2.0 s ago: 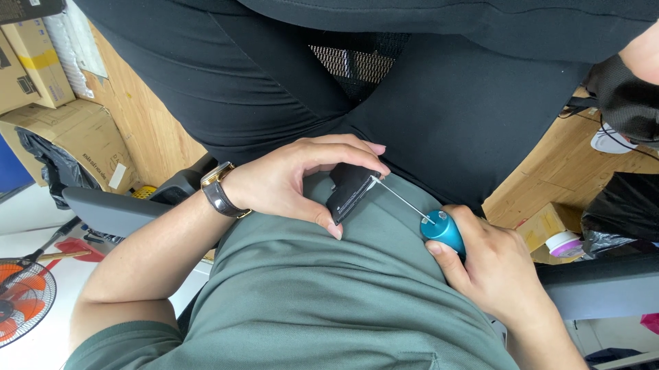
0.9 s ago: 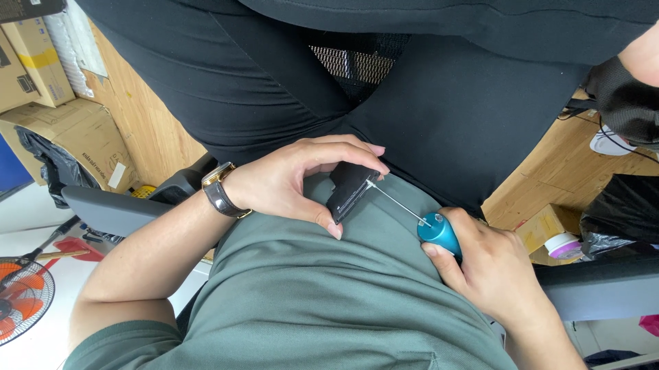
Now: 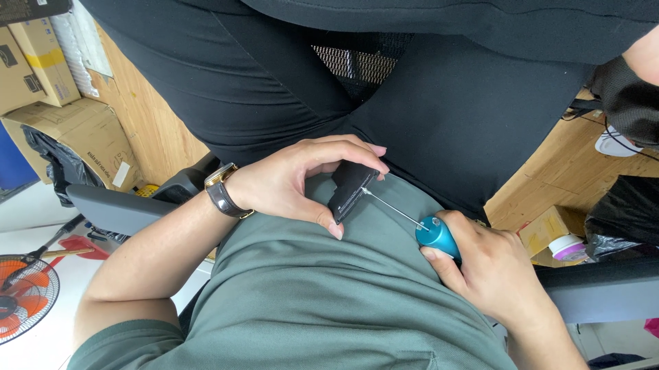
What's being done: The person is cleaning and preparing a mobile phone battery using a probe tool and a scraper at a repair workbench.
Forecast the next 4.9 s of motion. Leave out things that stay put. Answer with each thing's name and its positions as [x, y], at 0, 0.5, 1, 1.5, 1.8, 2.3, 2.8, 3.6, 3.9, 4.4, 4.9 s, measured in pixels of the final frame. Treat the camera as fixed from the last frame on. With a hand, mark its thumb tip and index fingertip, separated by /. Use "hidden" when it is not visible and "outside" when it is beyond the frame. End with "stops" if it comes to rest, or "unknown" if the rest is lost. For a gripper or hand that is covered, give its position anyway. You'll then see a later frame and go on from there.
teal rotary probe tool: [437, 237] [437, 239] [437, 239] [435, 241] [435, 242] [434, 243] [433, 243] [434, 243] [431, 246] [521, 257] [612, 283]
left hand: [341, 238]/[381, 174] [340, 239]/[382, 175] [340, 240]/[380, 176] [341, 238]/[381, 173] [342, 237]/[382, 174] [342, 238]/[382, 173] [347, 236]/[385, 170] [352, 236]/[387, 168] [350, 235]/[385, 170] [311, 264]/[401, 146] unknown
right hand: [428, 250]/[440, 230] [428, 252]/[443, 232] [428, 253]/[443, 233] [427, 253]/[442, 234] [427, 254]/[442, 236] [425, 256]/[442, 237] [424, 256]/[444, 240] [426, 257]/[443, 240] [422, 260]/[443, 244] [532, 281]/[493, 238] outside/[547, 259]

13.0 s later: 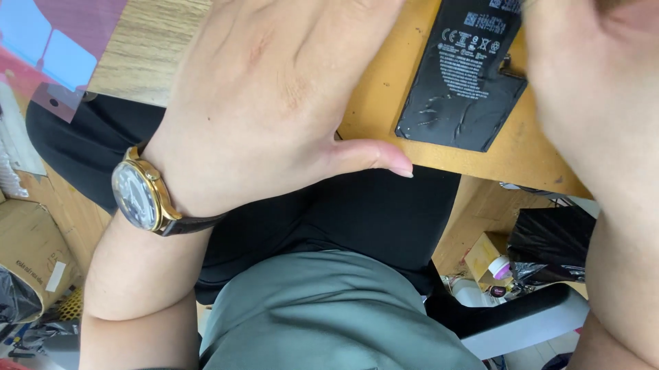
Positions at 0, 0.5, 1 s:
left hand: [435, 177]/outside [408, 167]/outside [437, 179]/outside

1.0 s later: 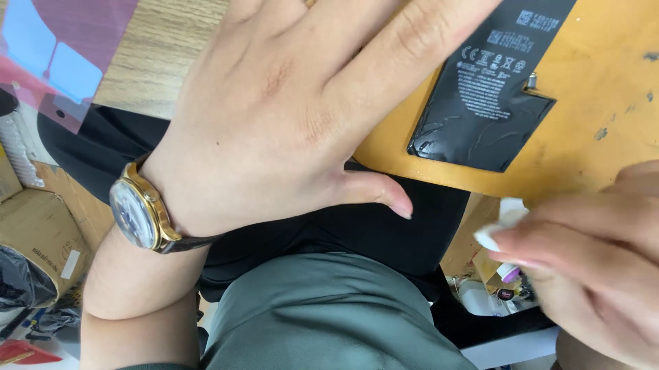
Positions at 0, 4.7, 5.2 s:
white tissue wipe: [502, 224] outside outside
left hand: [449, 200]/outside [118, 267]/[98, 216] [157, 309]/[89, 271]

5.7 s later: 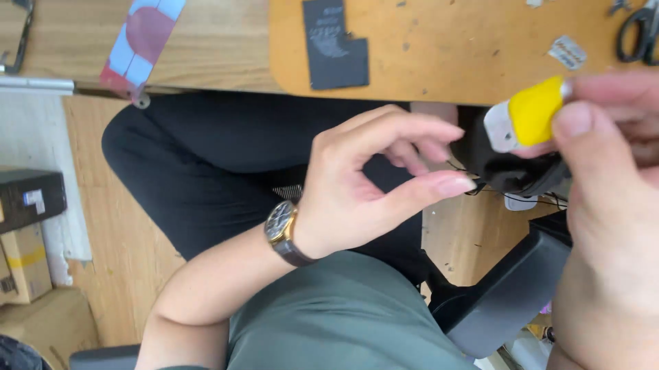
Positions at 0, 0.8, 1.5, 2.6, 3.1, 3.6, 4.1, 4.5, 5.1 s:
yellow-handled metal scraper: [528, 115] [368, 56] [316, 55] [360, 55] [314, 64] [402, 64] [287, 64] [297, 31] [286, 49]
left hand: [449, 177]/[444, 143] [262, 52]/[275, 45] [264, 34]/[275, 25] [246, 52]/[258, 43] [237, 47]/[246, 38] [238, 39]/[248, 31] [233, 32]/[242, 22] [229, 15]/[238, 4] [229, 6]/outside
right hand: [571, 109]/[585, 79] [362, 56]/[364, 49] [322, 47]/[314, 41] [363, 48]/[358, 39] [329, 48]/[309, 53] [384, 50]/[401, 68] [296, 37]/[288, 35] [294, 23]/[298, 19] outside/[269, 9]

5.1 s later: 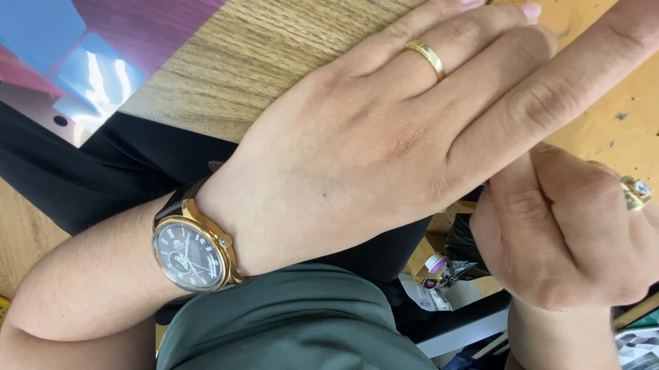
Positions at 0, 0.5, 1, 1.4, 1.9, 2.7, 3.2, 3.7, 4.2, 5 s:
black L-shaped phone battery: [524, 152] [524, 152] [524, 152] [513, 157] [491, 138] [488, 144] stops
yellow-handled metal scraper: [496, 202] [463, 205] [514, 274] [619, 260] [513, 195] [526, 189] [456, 208] [473, 200] [500, 198] [597, 210]
left hand: [474, 130]/[482, 90] [468, 130]/[474, 86] [455, 143]/[457, 102] [483, 154]/[483, 107] [425, 163]/[428, 120] [394, 183]/[396, 141] [379, 179]/[382, 134] [370, 176]/[369, 133] [364, 164]/[363, 121] [374, 155]/[372, 108]
right hand: [565, 124]/[508, 124] [531, 186]/[484, 175] [514, 240]/[512, 241] [604, 238]/[606, 226] [542, 183]/[530, 172] [528, 182]/[538, 167] [459, 198]/[471, 185] [473, 184]/[486, 166] [517, 180]/[507, 165] [584, 196]/[595, 189]

